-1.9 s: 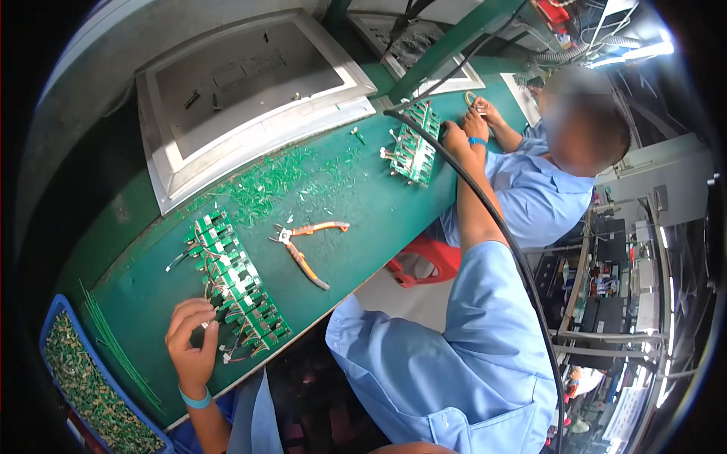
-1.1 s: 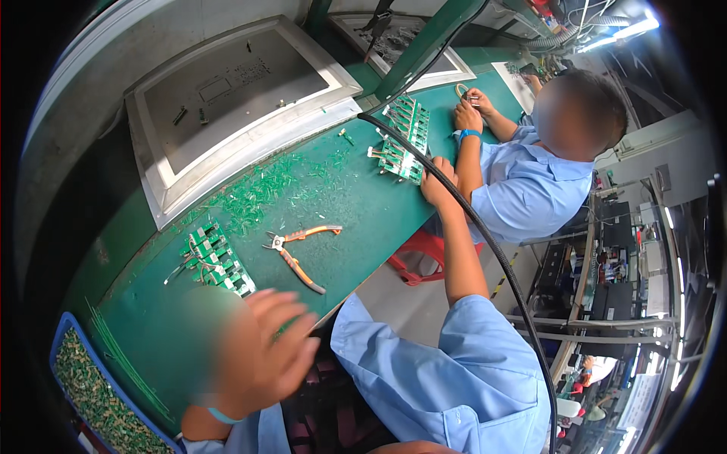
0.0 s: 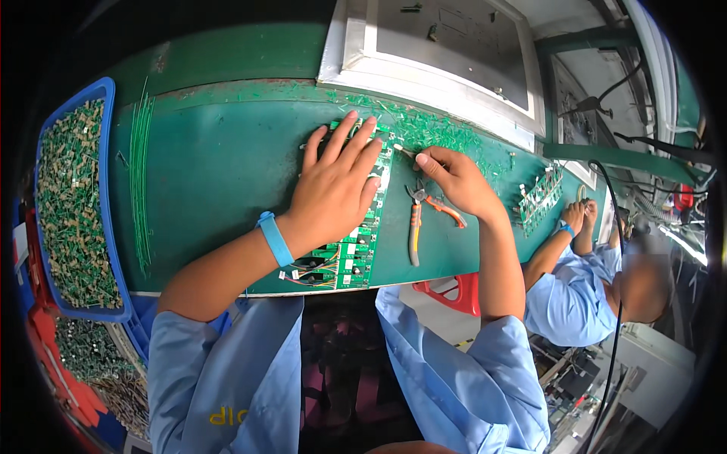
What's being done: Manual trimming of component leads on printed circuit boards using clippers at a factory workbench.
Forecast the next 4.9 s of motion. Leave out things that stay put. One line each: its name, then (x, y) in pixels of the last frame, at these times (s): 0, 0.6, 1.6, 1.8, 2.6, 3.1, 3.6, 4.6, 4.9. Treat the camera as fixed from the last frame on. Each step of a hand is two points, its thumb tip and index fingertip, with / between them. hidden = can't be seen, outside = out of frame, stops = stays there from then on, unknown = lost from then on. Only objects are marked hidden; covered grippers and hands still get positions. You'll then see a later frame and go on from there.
pliers with dark red handles: (418, 160) (427, 170) (419, 210) (426, 197) (433, 205) (459, 141) (463, 130) (405, 203) (415, 190)
thin green board edge strip: (384, 204) (384, 204) (393, 211) (402, 191) (434, 203) (436, 118) hidden hidden hidden
left hand: (370, 179)/(375, 139) (373, 177)/(377, 147) (370, 173)/(378, 141) (368, 173)/(378, 141) (411, 156)/(419, 139) (419, 67)/(409, 37) (391, 147)/(386, 147) (365, 241)/(384, 191) (367, 227)/(374, 174)
right hand: (421, 158)/(426, 175) (429, 180)/(434, 195) (420, 215)/(419, 226) (428, 200)/(426, 213) (437, 211)/(429, 219) (464, 144)/(455, 157) (472, 137)/(463, 146) (414, 211)/(414, 220) (423, 200)/(424, 210)

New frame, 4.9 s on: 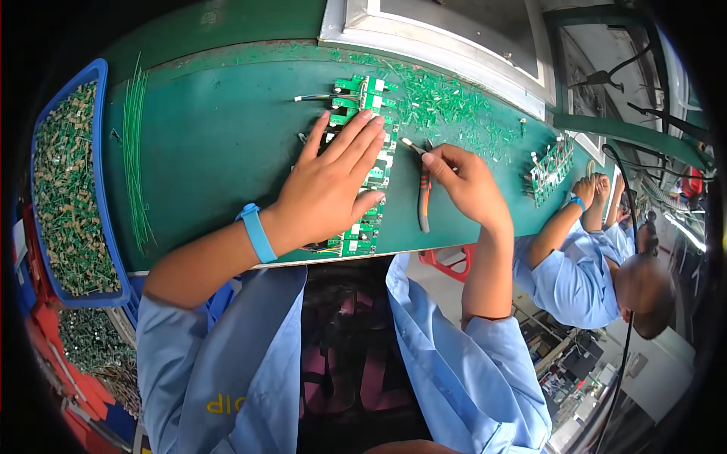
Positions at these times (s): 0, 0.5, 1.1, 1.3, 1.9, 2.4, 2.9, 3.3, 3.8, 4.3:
pliers with dark red handles: (424, 153) (409, 179) (411, 212) (416, 200) (503, 58) (522, 54) (483, 52) (488, 61) (428, 193) (398, 214)
left hand: (374, 191)/(381, 135) (370, 182)/(379, 136) (370, 185)/(382, 133) (369, 220)/(380, 154) (355, 251)/(377, 178) unknown
right hand: (432, 163)/(433, 174) (414, 189)/(417, 198) (415, 218)/(418, 225) (421, 208)/(425, 219) (497, 61)/(506, 64) (506, 65)/(517, 64) (462, 60)/(480, 51) (464, 72)/(485, 51) (434, 199)/(434, 201) (400, 221)/(407, 227)

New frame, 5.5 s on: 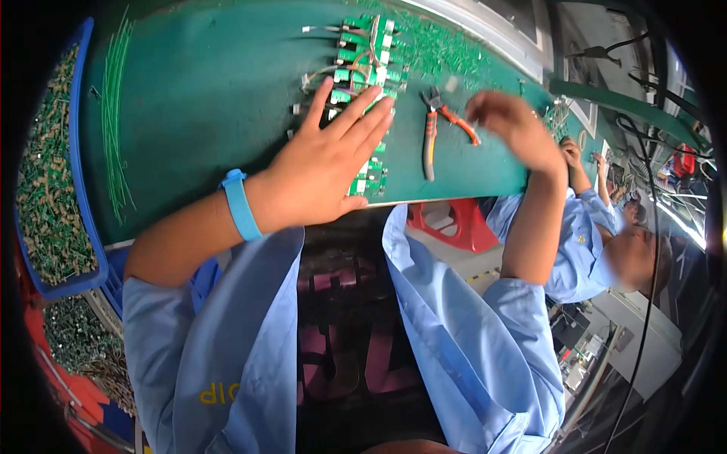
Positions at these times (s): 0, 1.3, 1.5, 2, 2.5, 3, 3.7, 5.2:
orange-handled clippers: (441, 120) (441, 120) (441, 120) (441, 120) (441, 120) (441, 120) (441, 120) (445, 97)
pliers with dark red handles: (474, 107) (501, 15) (512, 29) (508, 105) (525, 113) (525, 113) hidden hidden
right hand: (487, 119)/(474, 110) (501, 31)/(506, 19) (513, 39)/(521, 24) (494, 115)/(515, 100) (423, 90)/(425, 95) (406, 83)/(404, 91) (433, 144)/(463, 116) (465, 116)/(465, 77)

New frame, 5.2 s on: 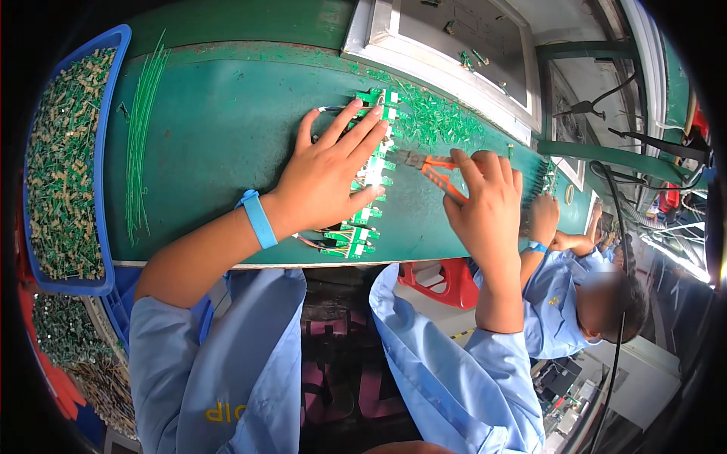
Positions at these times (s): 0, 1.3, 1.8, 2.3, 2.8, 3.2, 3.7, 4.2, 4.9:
orange-handled clippers: (437, 170) (415, 206) (417, 243) (402, 243) (404, 273) (407, 267) (398, 226) (399, 216) (389, 232)
left hand: (372, 186)/(384, 128) (368, 174)/(388, 127) (374, 190)/(389, 137) (354, 252)/(373, 205) (351, 249)/(374, 205) (348, 249)/(373, 206) (368, 252)/(381, 190) unknown
right hand: (455, 187)/(457, 152) (441, 221)/(440, 186) (445, 249)/(446, 214) (427, 254)/(429, 220) (425, 272)/(432, 245) (429, 271)/(443, 249) (393, 245)/(380, 236) (388, 245)/(379, 236) (381, 254)/(373, 251)

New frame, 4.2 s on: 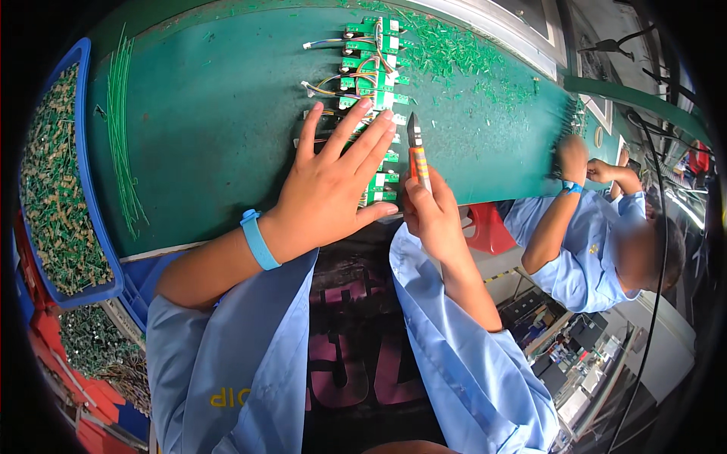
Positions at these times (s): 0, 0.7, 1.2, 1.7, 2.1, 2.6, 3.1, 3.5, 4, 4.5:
green circuit board panel with wires: (368, 110) (368, 110) (368, 110) (368, 110) (368, 110) (368, 110) (368, 110) (368, 110) (343, 128) (442, 128)
orange-handled clippers: (418, 159) (409, 179) (419, 133) (420, 135) (419, 90) (425, 98) (396, 220) (447, 156) stops
right hand: (410, 194)/(399, 185) (402, 206)/(393, 203) (419, 158)/(402, 157) (414, 163)/(405, 171) (427, 98)/(407, 116) (426, 115)/(411, 129) (397, 236)/(383, 228) (434, 180)/(458, 157) (333, 80)/(342, 43) (483, 116)/(480, 89)

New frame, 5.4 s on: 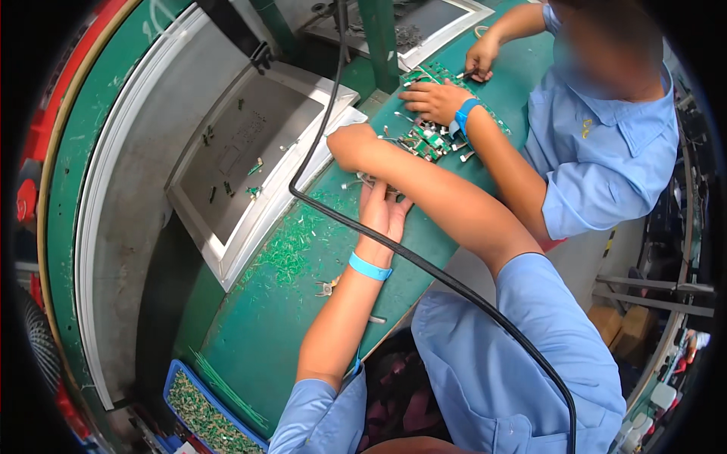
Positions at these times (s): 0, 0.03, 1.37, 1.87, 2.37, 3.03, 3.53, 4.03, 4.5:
left hand: (387, 173)/(381, 161) (386, 175)/(381, 162) (392, 387)/(390, 378) (384, 377)/(381, 379) (417, 320)/(411, 336) (424, 302)/(415, 315) (395, 393)/(385, 397) (399, 390)/(392, 397) (396, 376)/(390, 384)
right hand: (342, 154)/(346, 154) (338, 152)/(341, 151) (383, 218)/(382, 218) stops

